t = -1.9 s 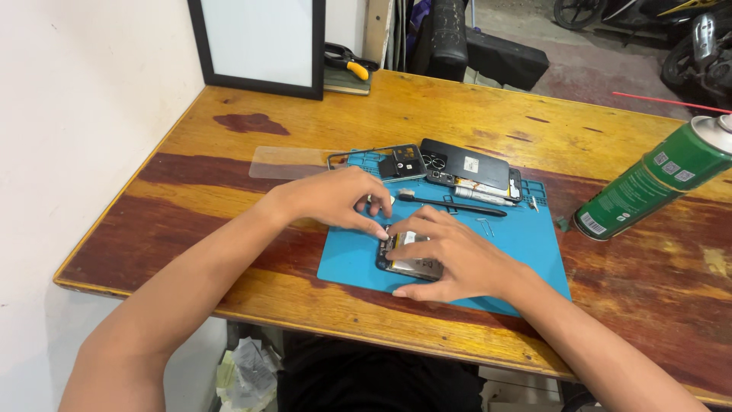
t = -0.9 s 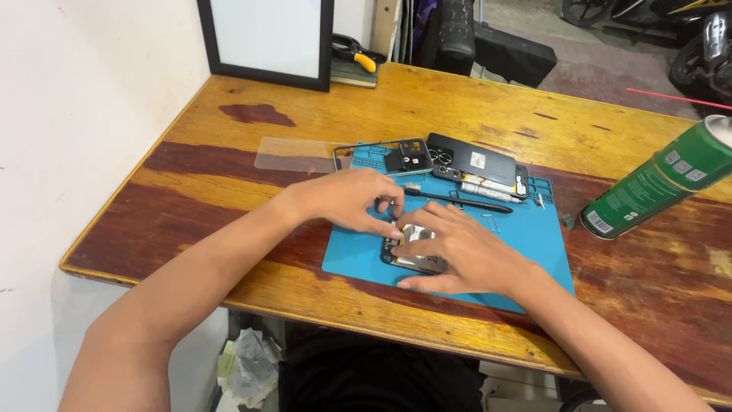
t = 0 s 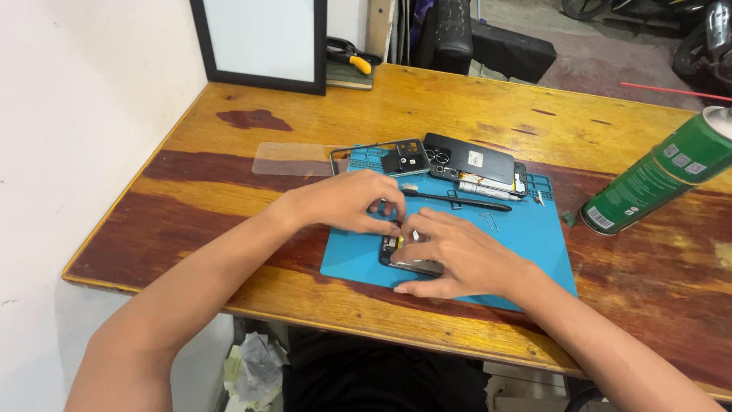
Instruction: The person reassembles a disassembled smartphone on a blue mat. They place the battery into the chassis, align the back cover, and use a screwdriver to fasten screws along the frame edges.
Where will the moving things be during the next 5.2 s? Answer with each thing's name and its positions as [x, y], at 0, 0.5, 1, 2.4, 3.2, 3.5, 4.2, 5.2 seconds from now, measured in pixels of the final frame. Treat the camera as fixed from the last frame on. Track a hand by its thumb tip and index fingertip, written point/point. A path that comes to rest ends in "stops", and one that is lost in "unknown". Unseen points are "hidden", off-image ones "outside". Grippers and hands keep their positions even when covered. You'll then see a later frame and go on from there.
left hand: [395, 236]/[398, 221] [396, 247]/[391, 225] [394, 252]/[388, 227] [395, 241]/[391, 213] [385, 267]/[393, 220] [383, 263]/[394, 220] [393, 261]/[389, 233] [404, 224]/[401, 195]
right hand: [401, 296]/[397, 264] [425, 251]/[426, 233] [426, 244]/[434, 227] [413, 279]/[403, 229] [414, 282]/[402, 233] [412, 286]/[403, 249] [410, 284]/[404, 250] [479, 180]/[485, 175]

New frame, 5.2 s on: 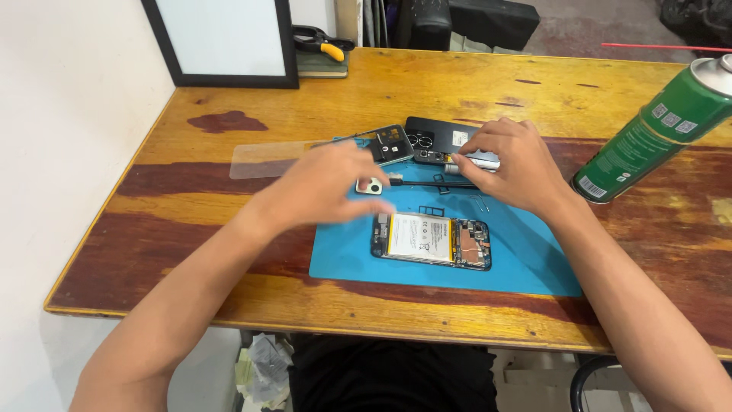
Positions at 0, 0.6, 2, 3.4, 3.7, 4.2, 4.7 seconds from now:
phone housing frame with black camera section: [372, 149] [374, 140] [452, 205] [453, 225] stops
left hand: [386, 217]/[381, 187] [360, 174]/[351, 116] [408, 217]/[418, 185] [411, 249]/[432, 195] [410, 253]/[432, 200] stops
right hand: [460, 162]/[466, 157] [453, 159]/[464, 140] [479, 208]/[469, 201] [477, 261]/[467, 225] [479, 268]/[467, 226] [475, 263]/[468, 228] [473, 264]/[469, 224]

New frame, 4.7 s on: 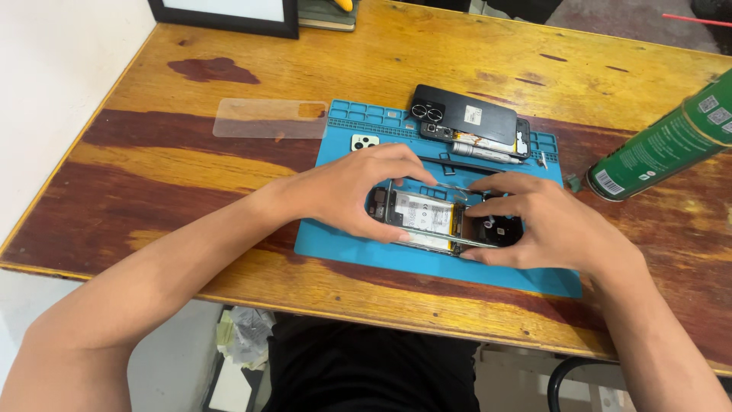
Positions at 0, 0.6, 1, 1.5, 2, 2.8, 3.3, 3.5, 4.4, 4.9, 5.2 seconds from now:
left hand: [401, 241]/[434, 184] [404, 242]/[434, 185] [402, 242]/[432, 185] [402, 242]/[429, 186] [400, 240]/[427, 187] [401, 244]/[426, 190] [402, 241]/[429, 187] [405, 246]/[431, 188] [404, 253]/[430, 191] [402, 254]/[431, 186] [401, 274]/[435, 185]
right hand: [474, 262]/[474, 216] [472, 259]/[472, 213] [468, 260]/[469, 213] [464, 260]/[469, 213] [469, 257]/[470, 217] [472, 260]/[471, 216] [471, 263]/[469, 219] [470, 265]/[468, 220] [470, 261]/[467, 215] [480, 256]/[469, 205] [483, 256]/[466, 200]

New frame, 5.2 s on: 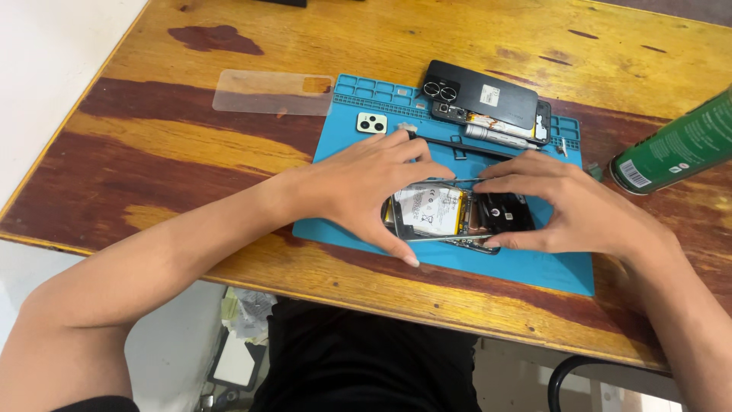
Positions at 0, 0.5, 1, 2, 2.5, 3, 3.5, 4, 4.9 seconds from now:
left hand: [407, 267]/[447, 175] [412, 245]/[451, 167] [411, 247]/[453, 184] [409, 236]/[445, 173] [408, 245]/[441, 178] [410, 248]/[439, 179] [409, 250]/[437, 180] [406, 246]/[437, 180] [403, 235]/[434, 172]
right hand: [494, 251]/[480, 192] [490, 252]/[480, 197] [492, 255]/[490, 212] [482, 246]/[479, 203] stops

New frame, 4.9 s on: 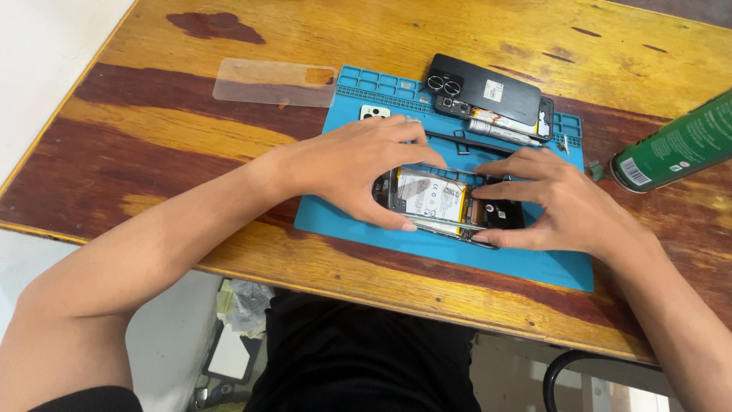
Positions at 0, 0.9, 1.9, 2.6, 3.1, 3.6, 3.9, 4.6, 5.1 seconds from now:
left hand: [406, 229]/[438, 166] [421, 246]/[439, 171] [418, 242]/[438, 172] [416, 244]/[434, 174] [416, 243]/[435, 173] [416, 242]/[434, 173] [415, 242]/[433, 173] [414, 241]/[435, 173] [407, 228]/[436, 168]

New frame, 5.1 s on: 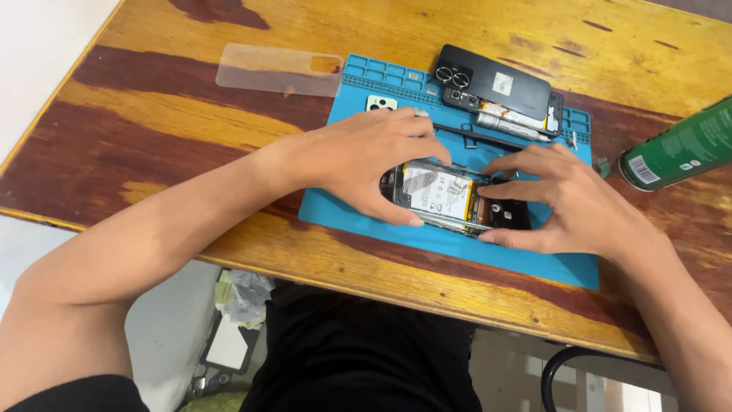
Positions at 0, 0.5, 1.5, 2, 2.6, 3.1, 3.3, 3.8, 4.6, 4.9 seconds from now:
open smartphone chassis with white battery: [444, 196] [444, 196] [444, 196] [444, 196] [444, 196] [444, 196] [444, 196] [444, 196] [447, 205] [468, 175]
phone housing frame with black camera section: [459, 198] [462, 193] [462, 205] [450, 200] [448, 198] [446, 199] [446, 198] [450, 198] [447, 201] [470, 164]
left hand: [412, 223]/[442, 163] [409, 213]/[445, 154] [411, 231]/[448, 168] [398, 225]/[439, 162] [392, 225]/[423, 162] [385, 230]/[423, 159] [388, 229]/[420, 157] [397, 223]/[420, 159] [383, 218]/[399, 167] [408, 163]/[405, 158]
right hand: [490, 242]/[487, 196] [499, 235]/[495, 177] [502, 254]/[495, 210] [487, 251]/[478, 205] [485, 255]/[483, 173] [479, 259]/[481, 178] [478, 257]/[484, 177] [485, 246]/[491, 178] [503, 251]/[493, 190] [522, 197]/[508, 173]

